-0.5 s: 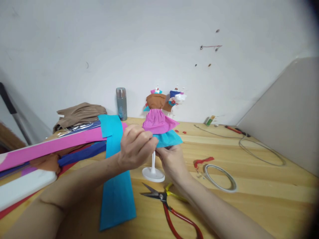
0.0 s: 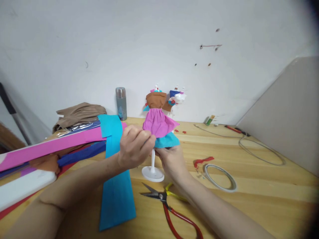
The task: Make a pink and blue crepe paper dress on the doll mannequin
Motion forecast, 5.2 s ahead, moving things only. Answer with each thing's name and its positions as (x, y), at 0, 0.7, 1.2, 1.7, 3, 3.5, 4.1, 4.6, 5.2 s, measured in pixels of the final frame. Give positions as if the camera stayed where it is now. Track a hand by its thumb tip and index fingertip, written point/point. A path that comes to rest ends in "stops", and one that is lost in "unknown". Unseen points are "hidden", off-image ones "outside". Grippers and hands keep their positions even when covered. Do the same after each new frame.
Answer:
doll mannequin with brown bodice and pink skirt: (158, 126) (163, 122) (162, 122) (161, 123) (163, 120) (170, 119) (166, 117) (165, 110) (172, 118)
ruffled turquoise crepe paper skirt piece: (166, 141) (167, 136) (165, 134) (163, 136) (165, 135) (171, 134) (170, 129) (169, 119) (170, 136)
left hand: (153, 138)/(155, 139) (153, 135)/(153, 137) (144, 133)/(148, 135) (146, 134)/(148, 137) (145, 131)/(145, 138) (158, 144)/(151, 154) (169, 144)/(162, 153) (165, 138)/(159, 148) (159, 143)/(156, 150)
right hand: (149, 144)/(154, 138) (155, 138)/(159, 134) (157, 138)/(161, 136) (154, 140)/(158, 138) (157, 138)/(161, 138) (161, 134)/(165, 132) (160, 132)/(164, 132) (181, 127)/(189, 123) (186, 123)/(182, 120)

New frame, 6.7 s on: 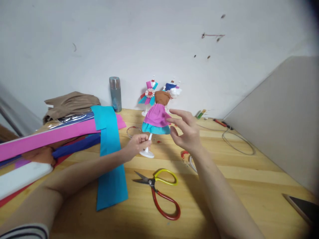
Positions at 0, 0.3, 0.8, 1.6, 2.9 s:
doll mannequin with brown bodice and pink skirt: (157, 118) (160, 119) (164, 119) (167, 124) (151, 152)
ruffled turquoise crepe paper skirt piece: (157, 129) (159, 132) (166, 133) (171, 133) (158, 156)
left hand: (156, 143)/(148, 146) (156, 144)/(150, 149) (156, 147)/(149, 152) (160, 153)/(151, 156) (146, 158)/(131, 163)
right hand: (172, 126)/(164, 122) (173, 125)/(168, 125) (177, 121)/(173, 123) (174, 121)/(174, 124) (150, 146)/(154, 148)

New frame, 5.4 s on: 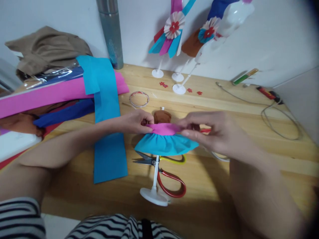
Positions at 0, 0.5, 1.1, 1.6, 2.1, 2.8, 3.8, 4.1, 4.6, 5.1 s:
ruffled turquoise crepe paper skirt piece: (164, 144) (171, 147) stops
left hand: (155, 133)/(147, 132) (161, 148)/(157, 152) (161, 152)/(153, 155) (157, 141)/(156, 144) (157, 144)/(152, 150) (157, 144)/(151, 151) (159, 146)/(152, 153) (158, 146)/(152, 153) (158, 144)/(155, 149) (161, 148)/(159, 151)
right hand: (176, 134)/(174, 131) (163, 128)/(170, 133) (163, 127)/(172, 130) (159, 133)/(171, 136) (162, 129)/(172, 133) (162, 128)/(173, 133) (162, 128)/(171, 132) (163, 128)/(171, 131) (161, 128)/(171, 133) (160, 130)/(173, 135)

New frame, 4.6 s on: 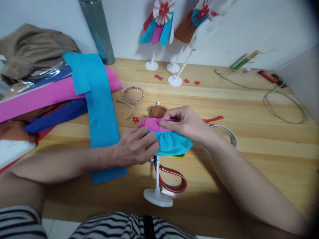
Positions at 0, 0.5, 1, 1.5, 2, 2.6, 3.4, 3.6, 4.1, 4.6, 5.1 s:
left hand: (154, 141)/(151, 146) (157, 145)/(156, 148) (158, 145)/(155, 147) (157, 146)/(152, 151) (158, 148)/(150, 153) (157, 148)/(151, 154) (154, 139)/(158, 137) (154, 140)/(154, 143) (155, 143)/(156, 143) (160, 142)/(158, 147) (159, 147)/(155, 151)
right hand: (156, 124)/(167, 128) (154, 126)/(169, 130) (154, 124)/(164, 127) (154, 124)/(164, 127) (154, 123)/(164, 127) (154, 122)/(163, 127) (160, 131)/(170, 132) (159, 129)/(169, 130) (163, 130)/(169, 129) (163, 128)/(171, 129) (160, 123)/(167, 125)

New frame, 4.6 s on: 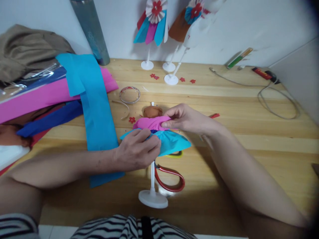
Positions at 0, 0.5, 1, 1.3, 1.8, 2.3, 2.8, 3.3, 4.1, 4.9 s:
ruffled turquoise crepe paper skirt piece: (166, 142) (166, 141) (166, 142) (166, 142) (165, 147) (164, 146) (163, 146) (163, 145) (164, 145) (163, 151)
left hand: (156, 142)/(154, 148) (155, 147)/(152, 152) (157, 146)/(159, 146) (157, 149)/(154, 151) (153, 144)/(158, 143) (153, 144)/(156, 143) (152, 140)/(154, 138) (151, 140)/(153, 137) (149, 143)/(152, 140) (148, 148)/(149, 149)
right hand: (159, 128)/(168, 128) (156, 123)/(163, 125) (164, 131)/(174, 130) (163, 126)/(172, 126) (160, 128)/(165, 127) (157, 128)/(163, 131) (157, 128)/(157, 130) (157, 129)/(156, 129) (148, 132)/(163, 132) (152, 128)/(163, 129)

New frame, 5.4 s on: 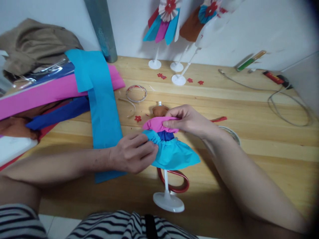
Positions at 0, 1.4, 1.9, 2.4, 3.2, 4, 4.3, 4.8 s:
doll mannequin with brown bodice and pink skirt: (162, 130) (158, 138) (157, 128) (156, 129) (156, 138) (156, 132) (157, 132) (156, 126)
ruffled turquoise crepe paper skirt piece: (170, 153) (162, 120) (157, 139) (161, 140) (159, 121) (154, 150) (147, 159) (164, 143)
left hand: (155, 152)/(155, 151) (157, 124)/(155, 123) (150, 139)/(152, 137) (149, 137)/(151, 137) (148, 132)/(153, 121) (147, 137)/(145, 140) (149, 138)/(148, 140) (146, 138)/(144, 134)
right hand: (159, 127)/(168, 128) (172, 116)/(173, 121) (178, 145)/(172, 152) (179, 135)/(163, 141) (169, 124)/(175, 128) (167, 179)/(168, 172) (164, 120)/(164, 116) (159, 129)/(152, 123)

